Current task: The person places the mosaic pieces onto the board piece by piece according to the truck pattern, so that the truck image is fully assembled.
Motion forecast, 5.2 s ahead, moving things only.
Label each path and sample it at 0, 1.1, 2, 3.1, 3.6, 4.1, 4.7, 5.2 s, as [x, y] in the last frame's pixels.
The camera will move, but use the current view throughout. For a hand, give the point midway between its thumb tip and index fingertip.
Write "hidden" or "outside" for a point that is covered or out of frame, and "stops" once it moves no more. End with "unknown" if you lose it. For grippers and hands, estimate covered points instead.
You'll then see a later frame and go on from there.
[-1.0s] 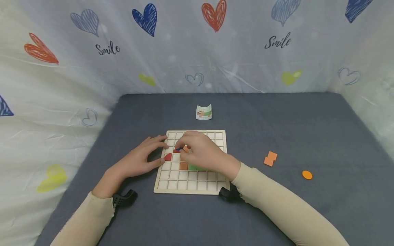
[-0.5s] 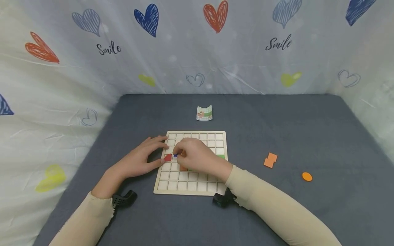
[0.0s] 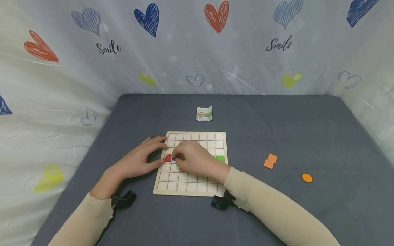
orange square tile: [268, 164] [268, 164] [268, 164] [268, 164] [268, 164] [268, 164] [264, 159] [255, 155]
right hand: [174, 158] [173, 164] [188, 160] [248, 150] [263, 162] [265, 166] [264, 162] [253, 157]

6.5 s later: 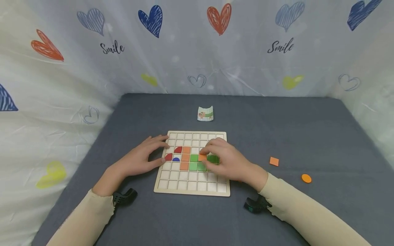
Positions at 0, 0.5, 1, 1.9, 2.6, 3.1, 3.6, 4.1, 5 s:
orange square tile: [203, 158] [186, 161] [176, 164] stops
right hand: [200, 159] [184, 163] [173, 165] [174, 168] [175, 169] [177, 170] [181, 169] [195, 163] [241, 153]

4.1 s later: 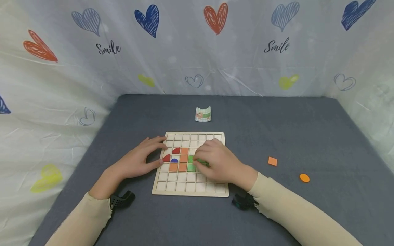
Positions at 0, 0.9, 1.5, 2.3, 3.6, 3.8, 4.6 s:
orange square tile: [272, 161] [272, 161] [272, 161] [273, 160] [270, 158] [265, 157] [227, 160]
right hand: [193, 164] [239, 152] [260, 158] [269, 161] [266, 160] [261, 160] [223, 162]

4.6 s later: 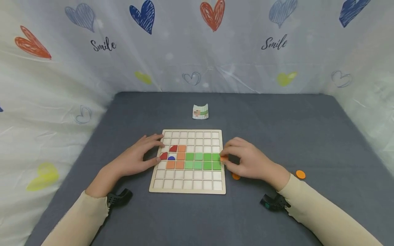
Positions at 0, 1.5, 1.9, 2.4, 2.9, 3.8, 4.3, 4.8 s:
orange square tile: [224, 159] [163, 165] stops
right hand: [220, 160] [158, 167] [158, 166] [159, 167] [158, 166] [157, 165] [156, 166] [166, 171]

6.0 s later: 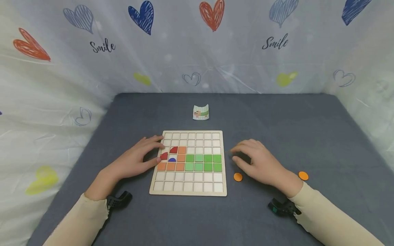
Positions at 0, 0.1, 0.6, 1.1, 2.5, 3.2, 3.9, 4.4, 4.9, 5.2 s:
orange round tile: [238, 177] [238, 177] [238, 176] [237, 175] [212, 172] [209, 177] stops
right hand: [229, 158] [233, 162] [234, 178] [233, 178] [209, 175] [205, 179] [207, 178] [226, 168] [263, 164] [282, 166]

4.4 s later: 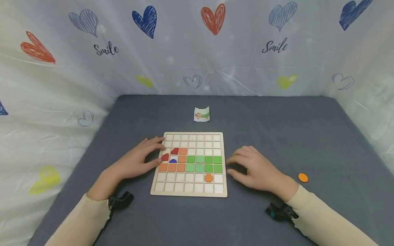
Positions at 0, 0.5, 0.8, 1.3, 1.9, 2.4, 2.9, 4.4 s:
orange round tile: [303, 178] [303, 178] [303, 178] [303, 178] [302, 176] [296, 173] [272, 171] [194, 177]
right hand: [227, 168] [263, 165] [282, 167] [295, 175] [298, 178] [294, 175] [269, 174] [189, 179]

